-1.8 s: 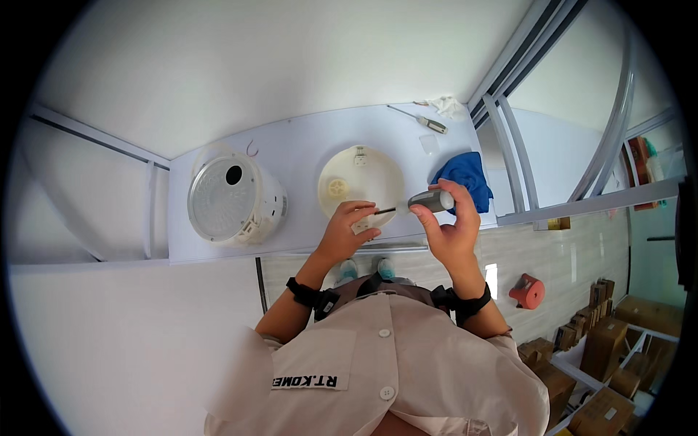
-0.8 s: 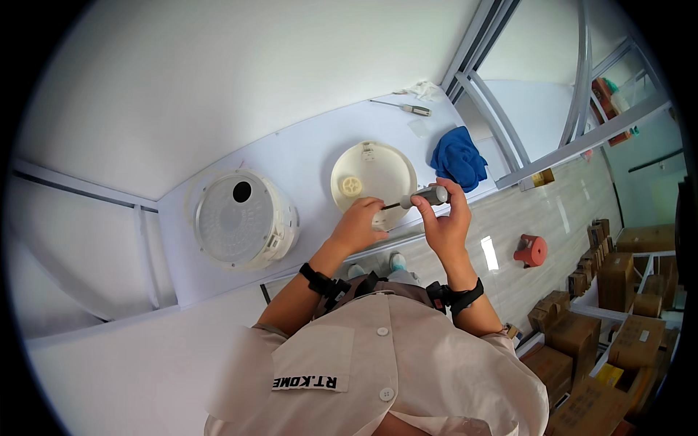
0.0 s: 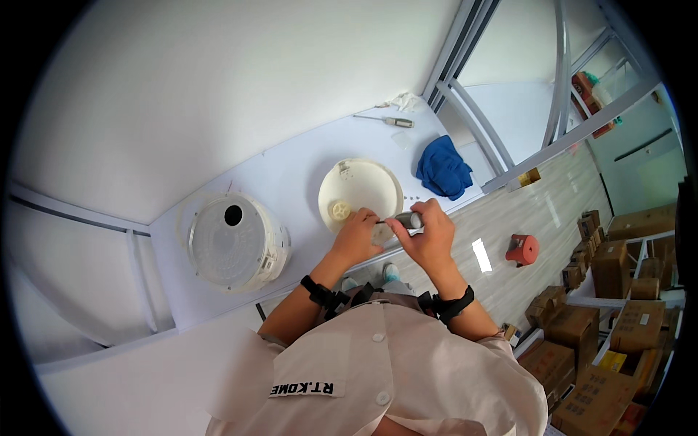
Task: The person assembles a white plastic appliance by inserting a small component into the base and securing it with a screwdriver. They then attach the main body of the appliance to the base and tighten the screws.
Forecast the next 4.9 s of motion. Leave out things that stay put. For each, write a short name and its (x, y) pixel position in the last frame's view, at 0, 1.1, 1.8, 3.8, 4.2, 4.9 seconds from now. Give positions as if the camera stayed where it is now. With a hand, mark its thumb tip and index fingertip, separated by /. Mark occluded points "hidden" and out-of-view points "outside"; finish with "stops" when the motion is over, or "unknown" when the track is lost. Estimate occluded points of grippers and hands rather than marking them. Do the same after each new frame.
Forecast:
large grey-handled screwdriver: (400, 221) (401, 222) (400, 226) (399, 225) (402, 227) (428, 216)
right hand: (388, 222)/(411, 203) (396, 223)/(410, 207) (398, 227)/(413, 203) (404, 225)/(414, 222) (404, 230)/(416, 224) (429, 214)/(440, 206)

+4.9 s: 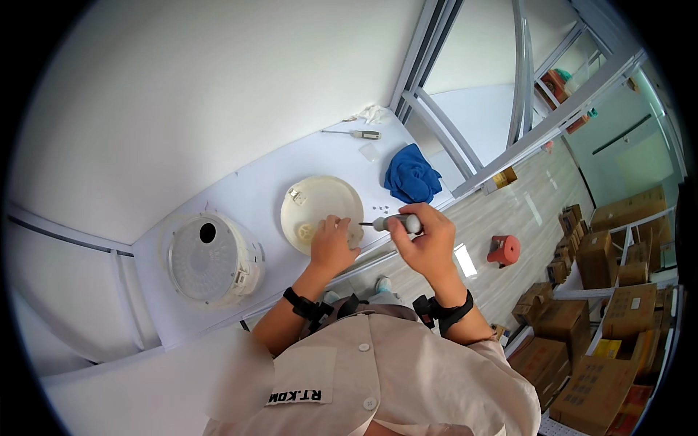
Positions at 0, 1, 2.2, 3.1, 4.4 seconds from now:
large grey-handled screwdriver: (390, 223) (468, 191) (455, 182) (413, 193) (385, 220)
small metal screw: hidden hidden (389, 202) (352, 220) (327, 235)
left hand: (356, 247)/(349, 222) (374, 214)/(371, 212) (384, 201)/(387, 201) (350, 223)/(347, 220) (325, 240)/(325, 234)
right hand: (391, 222)/(402, 214) (466, 190)/(474, 184) (474, 169)/(472, 164) (439, 173)/(436, 168) (412, 203)/(413, 199)

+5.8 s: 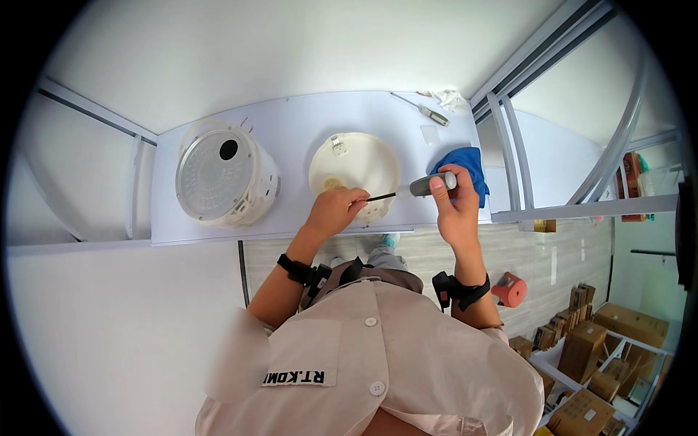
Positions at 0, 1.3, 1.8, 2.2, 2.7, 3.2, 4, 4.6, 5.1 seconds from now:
large grey-handled screwdriver: (414, 190) (387, 217) (391, 218) (381, 211) (391, 212) (391, 214) (395, 214) (384, 213) (383, 212)
right hand: (431, 178)/(439, 172) (380, 225)/(406, 218) (387, 228)/(402, 213) (375, 218)/(392, 197) (392, 224)/(406, 190) (381, 220)/(402, 192) (388, 215)/(408, 202) (386, 221)/(401, 207) (385, 222)/(399, 210)

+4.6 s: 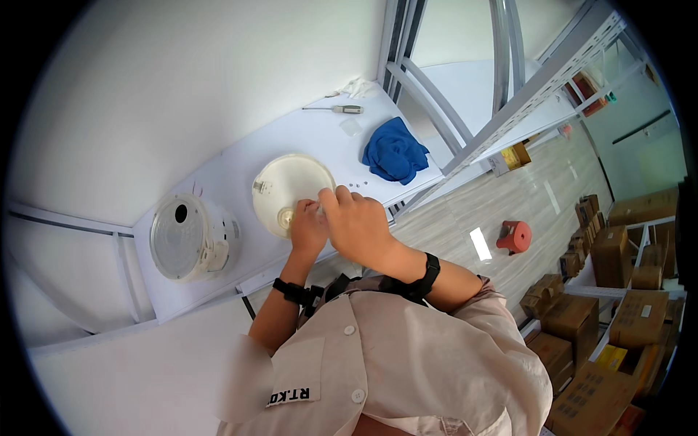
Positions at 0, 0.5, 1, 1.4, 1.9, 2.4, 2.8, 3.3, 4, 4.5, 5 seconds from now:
large grey-handled screwdriver: (321, 211) (320, 211) (319, 213) (315, 214) (321, 209) (322, 210) (338, 207) (363, 201) (434, 173) (430, 170) (417, 175)
left hand: (321, 217)/(320, 206) (321, 217)/(319, 206) (323, 214)/(319, 205) (321, 213)/(318, 208) (317, 214)/(316, 208) (321, 213)/(320, 210) (323, 215)/(314, 206) (326, 220)/(317, 206) (363, 195)/(356, 185) (354, 192)/(352, 192) (354, 194)/(353, 193)
right hand: (327, 217)/(332, 199) (327, 219)/(332, 202) (331, 218)/(331, 204) (323, 212)/(330, 204) (317, 217)/(331, 206) (316, 217)/(328, 205) (334, 208)/(349, 196) (373, 204)/(385, 192) (449, 171)/(450, 164) (442, 166)/(441, 154) (431, 165)/(427, 154)

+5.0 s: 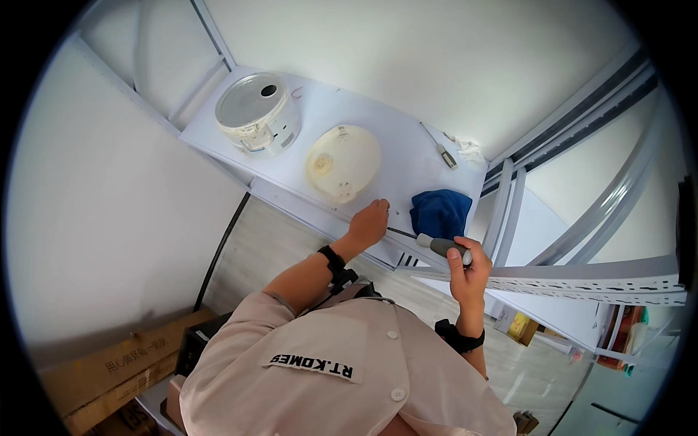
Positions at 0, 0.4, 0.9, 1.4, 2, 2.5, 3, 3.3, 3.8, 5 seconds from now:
large grey-handled screwdriver: (432, 244) (435, 242) (451, 241) (448, 231) (444, 227) (447, 227) (439, 217) (434, 217) (404, 216) (399, 190)
small metal screw: hidden hidden (391, 205) (390, 195) (387, 195) (389, 200) (382, 190) (378, 187) (367, 165) (373, 130)
left hand: (385, 213)/(386, 211) (388, 215)/(387, 213) (389, 195)/(391, 194) (383, 185)/(387, 189) (380, 192)/(387, 194) (381, 193)/(387, 199) (375, 185)/(381, 189) (371, 181)/(377, 185) (362, 160)/(370, 162) (340, 207)/(337, 196)
right hand: (449, 249)/(456, 240) (454, 249)/(460, 241) (485, 258)/(484, 247) (483, 250)/(481, 239) (474, 243)/(476, 233) (472, 240)/(478, 229) (462, 229)/(466, 222) (456, 225)/(455, 221) (409, 240)/(416, 221) (400, 215)/(409, 199)

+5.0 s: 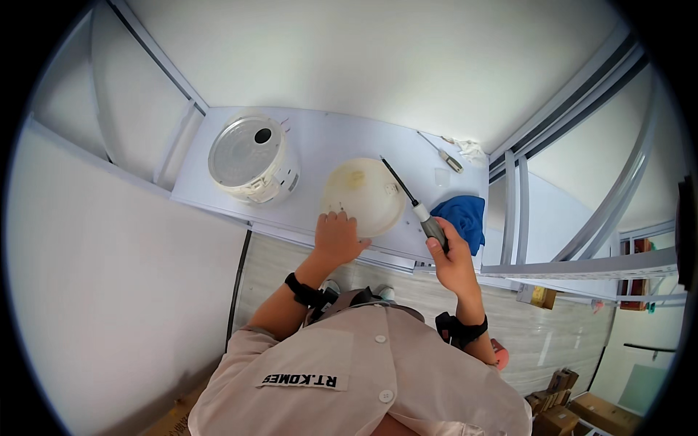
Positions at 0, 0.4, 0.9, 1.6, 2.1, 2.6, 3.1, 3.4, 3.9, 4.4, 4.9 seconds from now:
large grey-handled screwdriver: (422, 214) (418, 216) (425, 217) (424, 219) (424, 234) (416, 235) (415, 232) (413, 229) (401, 220) (392, 219) (394, 218)
small metal screw: (382, 158) (374, 163) (380, 166) (376, 174) (377, 214) (374, 219) (374, 220) hidden hidden hidden hidden
left hand: (361, 238)/(355, 227) (386, 225)/(375, 218) (373, 226)/(354, 221) (371, 233)/(363, 220) (374, 242)/(369, 221) (374, 241)/(372, 221) stops
right hand: (429, 239)/(432, 220) (426, 240)/(429, 222) (433, 241)/(437, 222) (434, 241)/(438, 221) (440, 249)/(440, 230) (432, 249)/(433, 232) (431, 243)/(432, 228) (429, 238)/(429, 223) (406, 224)/(411, 209) (387, 218)/(399, 194) (390, 219)/(403, 201)

